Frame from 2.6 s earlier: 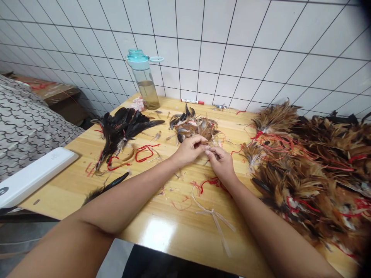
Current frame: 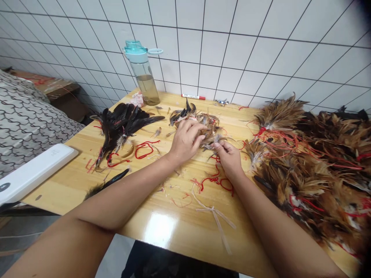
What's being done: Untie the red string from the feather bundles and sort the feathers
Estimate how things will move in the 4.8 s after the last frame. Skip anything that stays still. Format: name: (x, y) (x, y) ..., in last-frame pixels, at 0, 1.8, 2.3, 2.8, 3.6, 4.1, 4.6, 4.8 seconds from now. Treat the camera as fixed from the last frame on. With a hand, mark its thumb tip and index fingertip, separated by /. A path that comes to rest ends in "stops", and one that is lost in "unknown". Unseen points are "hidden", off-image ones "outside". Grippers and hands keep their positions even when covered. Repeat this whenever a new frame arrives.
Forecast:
small bunch of brown feathers: (212, 144) (209, 144) (226, 138) (241, 132) (232, 134) (225, 138) (220, 140) (219, 141)
left hand: (204, 136)/(207, 131) (214, 145)/(209, 146) (211, 152)/(213, 153) (220, 166)/(223, 166) (213, 153)/(218, 149) (213, 151)/(212, 150) (207, 148)/(209, 151) (204, 144)/(207, 146)

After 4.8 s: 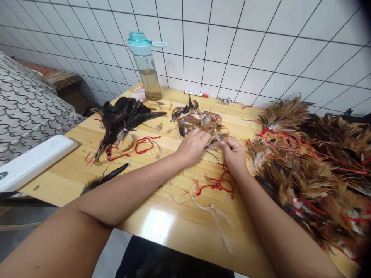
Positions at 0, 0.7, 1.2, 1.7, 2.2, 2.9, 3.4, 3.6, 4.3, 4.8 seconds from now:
small bunch of brown feathers: (221, 139) (219, 137) (215, 141) (215, 140) (214, 141) (210, 139) (225, 132) (223, 133) (215, 136) (213, 139)
left hand: (206, 142)/(209, 144) (207, 147)/(209, 150) (209, 143)/(208, 146) (210, 140)/(210, 141) (211, 143)/(212, 146) (211, 141)/(209, 141) (206, 140)/(210, 141) (206, 141)/(207, 144) (212, 140)/(209, 140) (215, 142)/(211, 142)
right hand: (222, 141)/(219, 144) (222, 141)/(218, 145) (213, 145)/(211, 148) (211, 145)/(211, 149) (212, 146)/(211, 150) (210, 144)/(207, 144) (221, 136)/(219, 140) unknown

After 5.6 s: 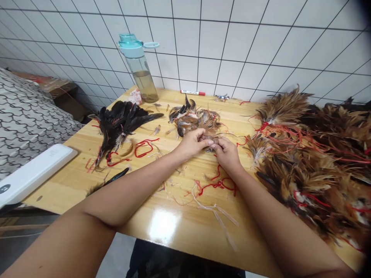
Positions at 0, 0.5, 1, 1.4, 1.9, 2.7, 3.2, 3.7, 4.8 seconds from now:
small bunch of brown feathers: (211, 141) (205, 137) (209, 139) (230, 128) (221, 132) (211, 138) (214, 141) (225, 132) (213, 138)
left hand: (213, 143)/(209, 139) (212, 135)/(204, 137) (216, 142)/(209, 142) (210, 146)/(210, 148) (207, 142)/(208, 145) (216, 144)/(207, 142) (217, 142)/(211, 140) (208, 141)/(206, 144) (212, 143)/(210, 140)
right hand: (212, 144)/(212, 149) (210, 144)/(208, 145) (209, 145)/(207, 148) (226, 135)/(223, 138) (223, 139)/(220, 144) (213, 143)/(212, 148) (211, 147)/(212, 153) (224, 137)/(221, 142) (213, 143)/(214, 149)

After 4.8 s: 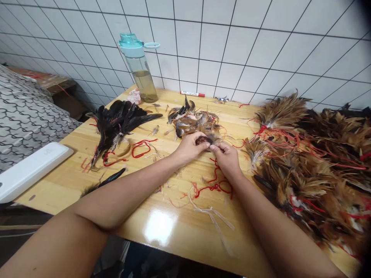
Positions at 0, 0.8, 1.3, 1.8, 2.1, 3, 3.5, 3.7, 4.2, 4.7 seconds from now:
small bunch of brown feathers: (211, 140) (228, 131) (221, 135) (218, 136) (212, 139) (212, 142) (211, 142) (210, 143) (202, 138) (205, 138)
left hand: (210, 145)/(209, 142) (203, 142)/(202, 144) (197, 142)/(199, 141) (204, 134)/(199, 137) (210, 138)/(203, 140) (212, 146)/(207, 146) (214, 148)/(209, 147) (213, 150)/(211, 148) (209, 136)/(203, 140) (211, 138)/(205, 143)
right hand: (211, 146)/(212, 151) (226, 138)/(223, 143) (222, 141)/(219, 145) (218, 142)/(216, 147) (214, 144)/(215, 151) (210, 148)/(213, 153) (207, 150)/(209, 153) (206, 150)/(207, 151) (203, 150)/(202, 149) (204, 148)/(205, 152)

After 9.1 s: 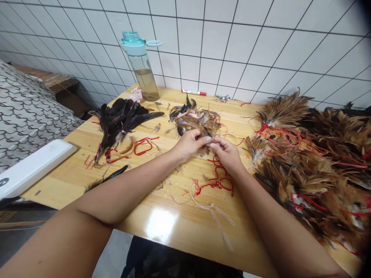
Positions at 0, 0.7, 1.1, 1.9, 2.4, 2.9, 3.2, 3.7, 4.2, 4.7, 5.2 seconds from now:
small bunch of brown feathers: (208, 135) (213, 133) (210, 136) (228, 126) (222, 128) (216, 131) (213, 132) (228, 131) (227, 131) (214, 136) (225, 130)
left hand: (215, 139)/(207, 142) (218, 143)/(212, 143) (217, 141)/(210, 143) (206, 154)/(199, 152) (206, 138)/(205, 140) (213, 140)/(209, 134) (212, 140)/(208, 135) (217, 147)/(213, 143) (215, 144)/(212, 145) (209, 141)/(209, 145) (208, 136)/(210, 138)
right hand: (209, 144)/(208, 144) (211, 142)/(212, 150) (209, 142)/(209, 151) (223, 133)/(224, 141) (219, 137)/(218, 144) (213, 140)/(211, 145) (210, 141)/(210, 149) (217, 138)/(217, 141) (217, 138)/(216, 140) (211, 144)/(214, 150) (217, 139)/(217, 144)

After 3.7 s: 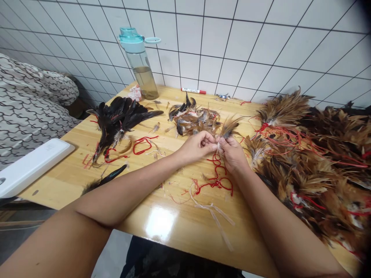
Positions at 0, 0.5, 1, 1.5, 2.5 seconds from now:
small bunch of brown feathers: (228, 130) (227, 130) (214, 135) (225, 129) hidden
left hand: (217, 146)/(213, 143) (215, 144)/(211, 145) (209, 140)/(209, 144) (207, 135)/(209, 137) (199, 148)/(201, 149)
right hand: (217, 138)/(217, 140) (217, 137)/(216, 139) (211, 143)/(214, 149) (217, 138)/(217, 143) unknown

